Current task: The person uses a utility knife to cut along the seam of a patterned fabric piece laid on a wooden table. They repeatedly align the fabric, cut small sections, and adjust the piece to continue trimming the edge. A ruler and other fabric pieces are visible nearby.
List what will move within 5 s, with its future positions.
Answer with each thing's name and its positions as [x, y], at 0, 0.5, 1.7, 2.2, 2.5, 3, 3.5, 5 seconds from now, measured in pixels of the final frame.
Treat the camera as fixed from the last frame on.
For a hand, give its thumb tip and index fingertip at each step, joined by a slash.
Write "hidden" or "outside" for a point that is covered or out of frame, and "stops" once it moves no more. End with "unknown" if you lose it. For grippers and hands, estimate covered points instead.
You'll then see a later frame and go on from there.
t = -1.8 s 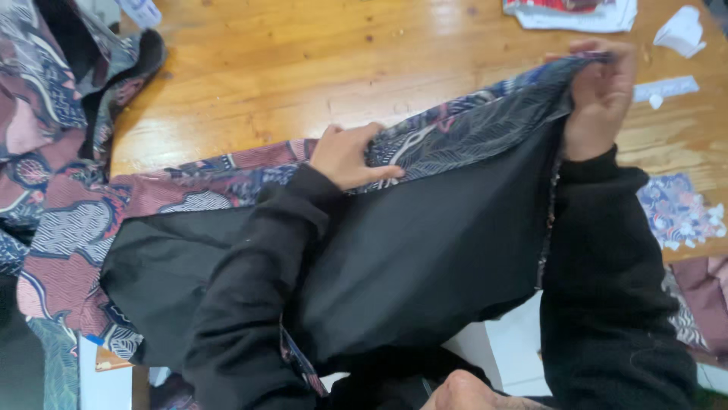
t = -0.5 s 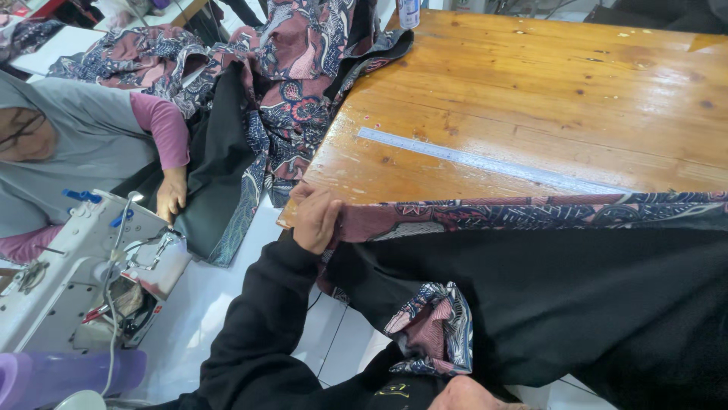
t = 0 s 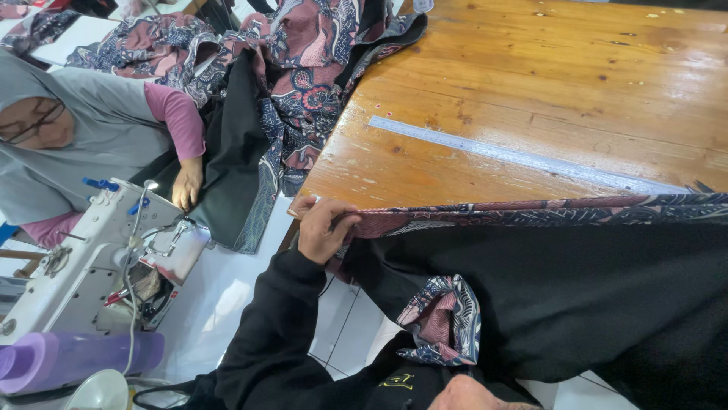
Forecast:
black-lined batik patterned shirt: [535, 285] [510, 273] [489, 279] [326, 294] [453, 196] [542, 189] [549, 115] [566, 121]
black and silver thread snips: [698, 188] [698, 188] [698, 188] [698, 188] [698, 188] [698, 188] outside [645, 105]
left hand: [356, 219]/[351, 208] [308, 206]/[308, 201] [305, 256]/[301, 249] [240, 204]/[239, 192] [423, 102]/[428, 74] [465, 261]/[472, 217] [487, 163]/[496, 128] [534, 186]/[541, 192]

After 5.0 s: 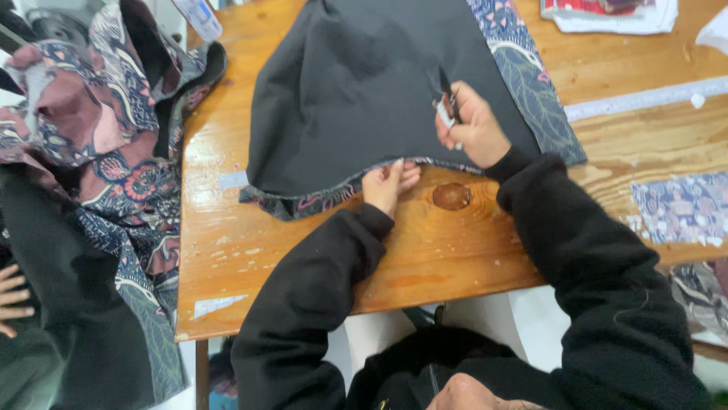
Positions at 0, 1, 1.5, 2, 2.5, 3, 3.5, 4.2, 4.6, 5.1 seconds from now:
black and silver thread snips: [446, 102] [440, 152] [436, 160] [435, 160] [440, 153] [624, 48] [538, 83] [491, 110] [482, 111] [486, 100]
left hand: [399, 162]/[408, 162] [403, 166]/[414, 167] [405, 167]/[416, 168] [406, 167]/[417, 167] [405, 167]/[416, 167] [475, 371]/[524, 366] [435, 280]/[445, 273] [235, 183]/[228, 200] [235, 238]/[234, 237] [266, 253]/[274, 248]
right hand: [452, 136]/[440, 109] [435, 160]/[434, 143] [434, 165]/[435, 153] [434, 166]/[435, 156] [440, 153]/[441, 144] [663, 35]/[617, 39] [521, 90]/[530, 77] [487, 115]/[488, 95] [480, 117]/[479, 95] [481, 107]/[482, 88]

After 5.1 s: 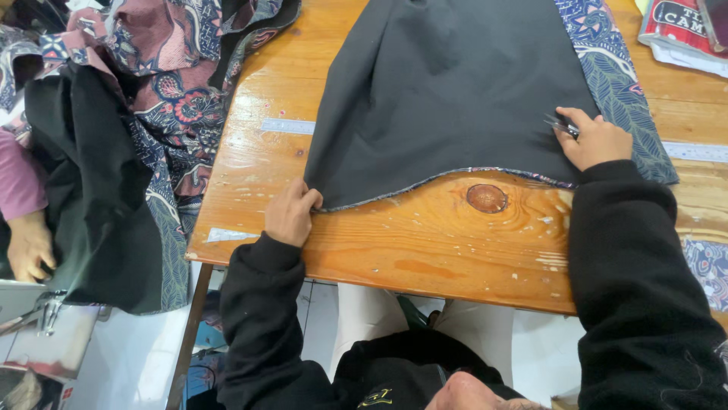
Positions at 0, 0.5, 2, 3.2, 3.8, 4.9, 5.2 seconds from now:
black-lined batik patterned shirt: [478, 91] [477, 89] [497, 71] [431, 87] [414, 87] [407, 76] [406, 71]
black and silver thread snips: [563, 125] [551, 125] [477, 135] [508, 158] [591, 119] [696, 118] [696, 118]
left hand: [307, 206]/[316, 203] [393, 248]/[395, 202] [333, 157]/[343, 160] [420, 160]/[426, 154] [391, 144]/[393, 143] [373, 138]/[377, 145] [376, 137]/[377, 136]
right hand: [557, 129]/[564, 111] [554, 129]/[543, 110] [474, 145]/[478, 157] [493, 170]/[494, 166] [569, 132]/[573, 129] [583, 153]/[570, 159] [570, 162]/[560, 159]

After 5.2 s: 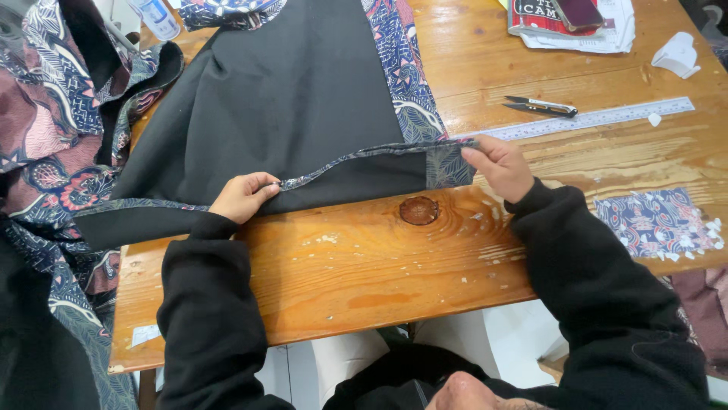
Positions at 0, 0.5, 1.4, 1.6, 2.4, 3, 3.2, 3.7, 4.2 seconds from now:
black-lined batik patterned shirt: [290, 108] [277, 115] [270, 125] [266, 124] [270, 128] [268, 130] [306, 147] [363, 213] [399, 228]
left hand: [278, 183]/[281, 180] [397, 208]/[393, 206] [395, 216]/[383, 226] [394, 215]/[381, 228] [387, 208]/[389, 223] [394, 222]/[392, 220] [462, 309]/[469, 270] [343, 353]/[329, 329] [273, 266]/[275, 258]
right hand: [464, 156]/[456, 155] [441, 176]/[436, 175] [455, 209]/[450, 205] [418, 208]/[421, 203] [422, 222]/[421, 205] [566, 103]/[648, 80] [482, 148]/[528, 99] [476, 328]/[470, 289] [510, 171]/[513, 170]

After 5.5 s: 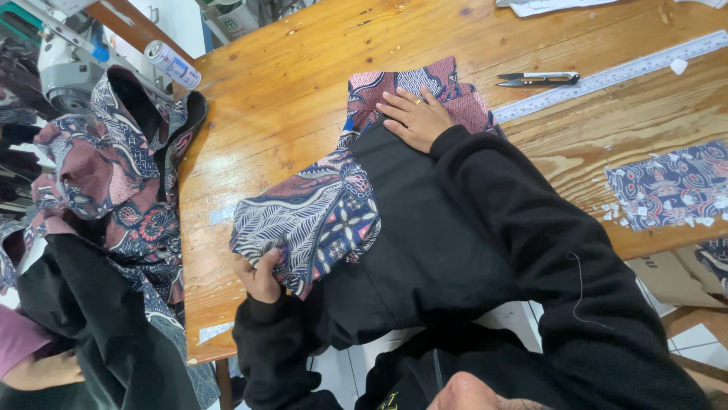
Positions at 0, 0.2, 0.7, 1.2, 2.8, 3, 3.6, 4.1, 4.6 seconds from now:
black-lined batik patterned shirt: [398, 222] [400, 223] [406, 218] [399, 214] [413, 209] [414, 205] [424, 205] [426, 188] [430, 188]
left hand: [277, 256]/[276, 243] [268, 276]/[238, 253] [330, 287]/[321, 260] [325, 165]/[313, 163] [453, 350]/[504, 331] [465, 335]/[510, 331] [487, 335]/[490, 333] [457, 242]/[437, 222] [482, 333]/[490, 324]
right hand: [389, 126]/[380, 107] [391, 127]/[382, 105] [391, 127]/[382, 105] [376, 118]/[367, 91] [527, 198]/[547, 151] [453, 254]/[427, 226] [566, 328]/[543, 290] [574, 220]/[573, 213] [611, 227]/[610, 246]

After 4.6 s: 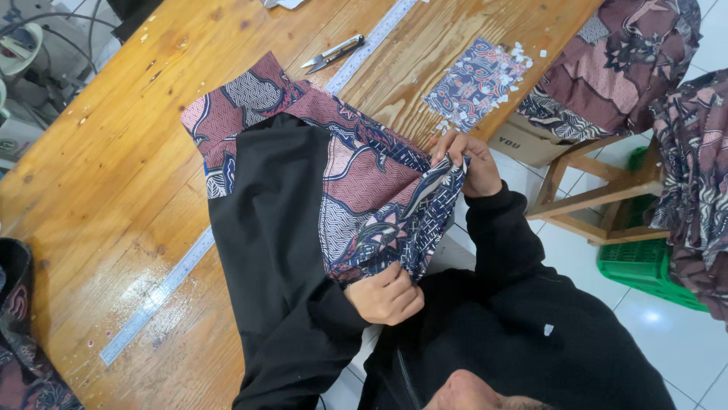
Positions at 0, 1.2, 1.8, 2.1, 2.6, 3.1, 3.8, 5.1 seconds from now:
black-lined batik patterned shirt: [307, 199] [307, 198] [299, 249] [296, 261] [476, 355] [254, 240] [285, 254] [236, 272]
left hand: [412, 296]/[412, 285] [411, 277]/[419, 271] [208, 378]/[173, 380] [411, 298]/[391, 268] [528, 408]/[575, 397] [117, 306]/[43, 304] outside/[247, 394] [171, 217]/[171, 209]
right hand: [453, 151]/[461, 166] [545, 164]/[527, 177] [481, 218]/[477, 182] [425, 242]/[424, 214] [413, 280]/[394, 269] [275, 164]/[234, 129] [407, 272]/[382, 256] [306, 161]/[306, 169]

